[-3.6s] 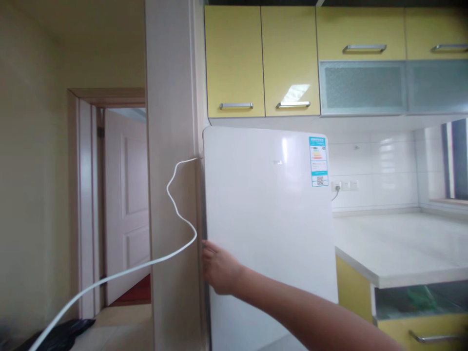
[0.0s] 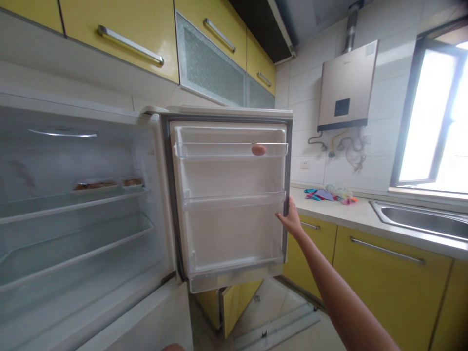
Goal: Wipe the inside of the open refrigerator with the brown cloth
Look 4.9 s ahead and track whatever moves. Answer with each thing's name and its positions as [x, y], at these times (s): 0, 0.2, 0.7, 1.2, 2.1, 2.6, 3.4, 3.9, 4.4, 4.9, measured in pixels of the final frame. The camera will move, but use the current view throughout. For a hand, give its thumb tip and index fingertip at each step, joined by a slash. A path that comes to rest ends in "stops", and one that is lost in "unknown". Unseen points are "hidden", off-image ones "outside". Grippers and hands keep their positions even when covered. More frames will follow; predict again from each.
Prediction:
brown patterned cloth: hidden hidden hidden [216, 273] [201, 281] [233, 279] [209, 280] [233, 277] [259, 278] [206, 284]
right hand: [277, 212]/[288, 196] [276, 211]/[286, 196] [276, 215]/[286, 200] [280, 224]/[286, 211] [196, 287]/[196, 272] [236, 289]/[234, 276] [208, 289]/[203, 276] [231, 287]/[225, 275] [262, 282]/[249, 272] [205, 293]/[201, 279]

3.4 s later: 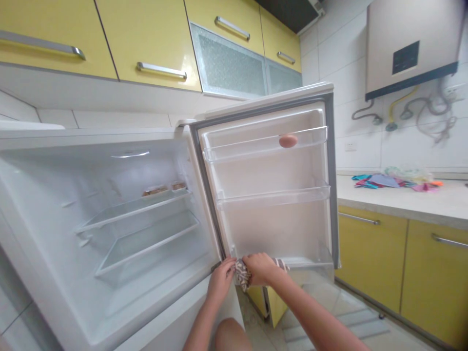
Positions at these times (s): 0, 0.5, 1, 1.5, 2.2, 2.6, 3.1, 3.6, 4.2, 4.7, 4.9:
brown patterned cloth: [252, 271] [275, 270] [303, 274] [250, 274] [285, 279] [305, 270] [287, 271] [250, 272] [306, 271] [279, 267] [255, 266]
left hand: [232, 270]/[240, 263] [231, 271]/[238, 271] [221, 280]/[233, 268] [229, 274]/[234, 267] [224, 276]/[231, 269] [230, 276]/[232, 271] [232, 272]/[236, 273] stops
right hand: [252, 279]/[246, 266] [274, 280]/[267, 268] [307, 278]/[291, 267] [249, 282]/[244, 269] [286, 286]/[271, 269] [311, 266]/[300, 256] [287, 271]/[281, 270] [245, 269]/[239, 266] [308, 273]/[293, 276] [278, 269]/[271, 266] [256, 268]/[250, 264]

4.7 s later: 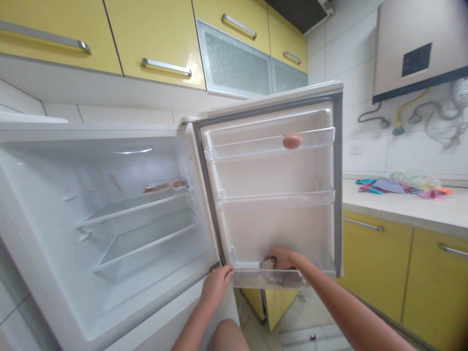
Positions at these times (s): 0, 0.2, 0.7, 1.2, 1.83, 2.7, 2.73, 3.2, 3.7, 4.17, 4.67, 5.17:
brown patterned cloth: [278, 271] [254, 269] [282, 274] [291, 268] [248, 257] [264, 239] [265, 238] [274, 229] [294, 218] [299, 233] [291, 264] [252, 272]
left hand: [232, 273]/[235, 275] [232, 273]/[236, 275] [231, 274]/[232, 274] [234, 272]/[236, 274] [234, 272]/[236, 272] [234, 272]/[237, 273] [234, 272]/[237, 273] [234, 272]/[236, 272] [234, 271]/[236, 271] [235, 273]/[236, 272] [234, 272]/[237, 270] [234, 273]/[236, 265]
right hand: [277, 272]/[270, 269] [254, 270]/[248, 266] [282, 277]/[269, 271] [290, 270]/[283, 267] [245, 255]/[244, 253] unknown

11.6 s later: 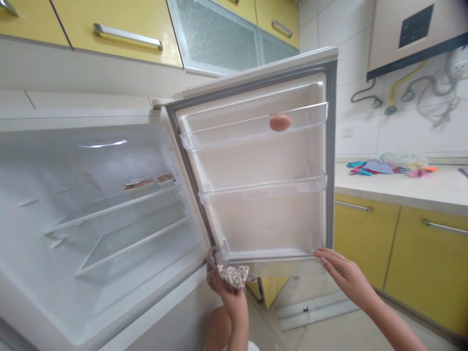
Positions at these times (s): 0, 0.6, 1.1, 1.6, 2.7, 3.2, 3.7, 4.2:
brown patterned cloth: [229, 274] [292, 263] [314, 275] [310, 278] [233, 269] [239, 282] [229, 274] [211, 224]
left hand: [236, 281]/[219, 267] [300, 288]/[314, 280] [325, 290]/[342, 281] [345, 269]/[327, 264] [238, 271]/[215, 259] [243, 290]/[244, 276] [226, 268]/[239, 250] [194, 214]/[207, 211]
right hand: [321, 261]/[313, 257] [324, 249]/[313, 247] [317, 251]/[312, 260] [312, 256]/[310, 262] [309, 257]/[308, 258] [308, 258]/[306, 259] [308, 260]/[306, 260] [309, 265]/[305, 264]

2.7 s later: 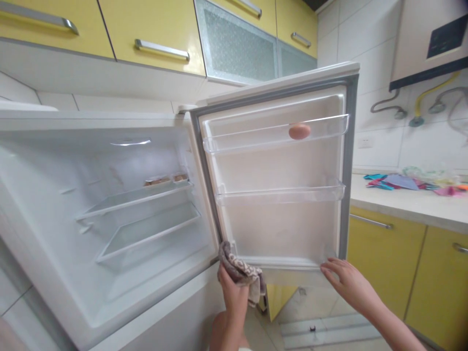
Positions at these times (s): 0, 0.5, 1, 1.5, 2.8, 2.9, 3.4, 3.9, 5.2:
brown patterned cloth: [241, 272] [247, 286] [238, 276] [225, 224] [238, 208] [242, 209] [228, 204] [219, 203] [241, 207]
left hand: [246, 275]/[224, 260] [251, 295]/[251, 281] [236, 270]/[249, 253] [210, 213]/[222, 211] [241, 205]/[223, 203] [246, 205]/[226, 204] [222, 193]/[220, 196] [224, 202]/[210, 191] [249, 206]/[246, 194]
right hand: [321, 268]/[319, 270] [320, 270]/[318, 271] [321, 272]/[317, 272] [321, 277]/[316, 275] [340, 207]/[336, 190] [340, 208]/[336, 190] [343, 211]/[338, 191] [348, 211]/[341, 192] [355, 192]/[338, 188]

